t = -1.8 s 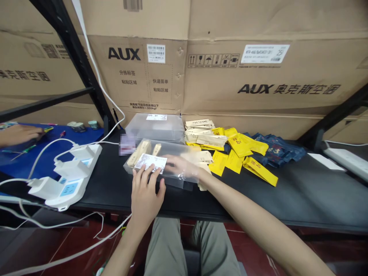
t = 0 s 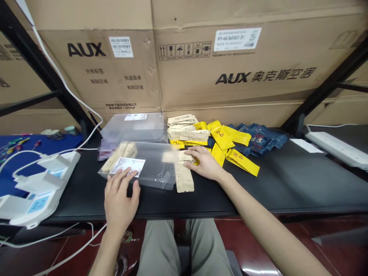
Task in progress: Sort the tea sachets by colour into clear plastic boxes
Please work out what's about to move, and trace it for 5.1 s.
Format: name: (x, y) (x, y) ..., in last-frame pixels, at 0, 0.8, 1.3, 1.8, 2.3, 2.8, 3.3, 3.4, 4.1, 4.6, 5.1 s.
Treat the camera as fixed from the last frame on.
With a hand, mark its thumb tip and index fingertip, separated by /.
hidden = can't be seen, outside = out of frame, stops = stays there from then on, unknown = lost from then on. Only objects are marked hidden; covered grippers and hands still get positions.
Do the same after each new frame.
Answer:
beige tea sachet: (179, 156) (188, 153) (195, 150) (195, 153) (188, 159) (180, 155) (165, 161) (162, 160) (145, 159) (137, 157) (131, 153)
right hand: (186, 162)/(184, 154) (194, 153)/(193, 150) (202, 142)/(205, 148) (205, 143)/(205, 142) (202, 149)/(199, 147) (192, 158)/(193, 153) (173, 168)/(175, 163) (169, 168)/(173, 166) (154, 171)/(163, 168) (147, 175)/(149, 167) (142, 174)/(143, 161)

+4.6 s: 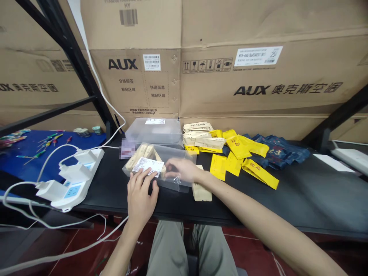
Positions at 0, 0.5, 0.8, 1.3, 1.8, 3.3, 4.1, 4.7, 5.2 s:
beige tea sachet: (158, 159) (152, 155) (149, 153) (149, 153) (149, 153) hidden hidden hidden hidden
right hand: (165, 177)/(166, 169) (160, 175)/(160, 163) (160, 175)/(163, 168) (158, 173)/(162, 169) (190, 170)/(186, 171) (207, 160)/(206, 164) (209, 157)/(207, 162) (208, 158)/(207, 162) (207, 166)/(206, 170)

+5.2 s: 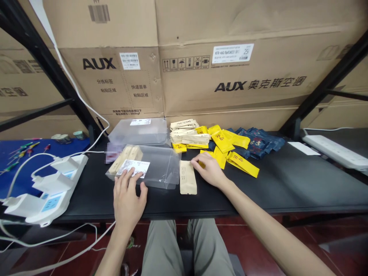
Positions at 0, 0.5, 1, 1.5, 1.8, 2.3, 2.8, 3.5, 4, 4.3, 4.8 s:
beige tea sachet: (188, 178) (188, 180) (195, 168) (182, 176) (165, 175) (158, 172) (156, 168) (147, 158) (144, 157) (142, 155) (140, 155)
right hand: (193, 162)/(193, 166) (191, 196)/(184, 184) (212, 176)/(209, 169) (200, 180)/(196, 174) (184, 172)/(181, 167) (170, 172)/(166, 170) (162, 169)/(162, 164) (150, 160)/(158, 162) (148, 173)/(144, 164) (147, 175)/(142, 166) (146, 175)/(142, 168)

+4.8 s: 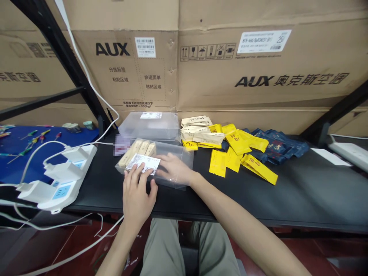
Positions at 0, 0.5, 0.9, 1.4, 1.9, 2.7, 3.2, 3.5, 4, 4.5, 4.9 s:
beige tea sachet: (208, 137) (208, 137) (208, 137) (208, 137) (208, 137) (208, 137) (208, 138) (209, 140) (210, 141) (214, 143) (222, 172)
right hand: (155, 172)/(151, 164) (154, 172)/(150, 164) (158, 169)/(156, 164) (159, 168)/(158, 163) (159, 168)/(158, 163) (183, 160)/(180, 160) (220, 141)/(222, 133) (220, 143)/(223, 136) (219, 143)/(222, 136) (224, 144)/(228, 138) (235, 169)/(238, 162)

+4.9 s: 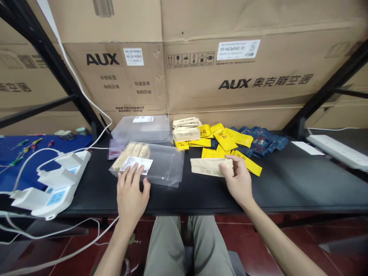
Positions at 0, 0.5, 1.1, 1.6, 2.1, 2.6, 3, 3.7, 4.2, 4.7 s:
beige tea sachet: (210, 167) (192, 165) (171, 164) (159, 158) (153, 160) (146, 154) stops
right hand: (221, 164)/(224, 157) (202, 167)/(207, 159) (176, 171)/(176, 168) (163, 166)/(164, 161) (156, 177)/(155, 161) (147, 174)/(148, 168) (151, 173)/(149, 167) stops

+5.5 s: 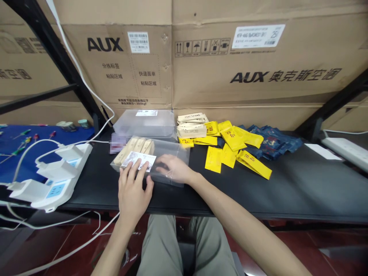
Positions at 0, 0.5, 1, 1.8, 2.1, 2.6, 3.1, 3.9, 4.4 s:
beige tea sachet: (193, 130) (193, 130) (192, 131) (197, 148) (193, 156) (192, 156) (193, 160) (199, 156) (197, 155)
right hand: (156, 169)/(154, 165) (172, 165)/(168, 163) (203, 137)/(205, 130) (201, 155)/(204, 154) (197, 154)/(196, 152) (197, 157)/(193, 140) (197, 159)/(192, 147) (207, 155)/(208, 147) (206, 153)/(208, 146)

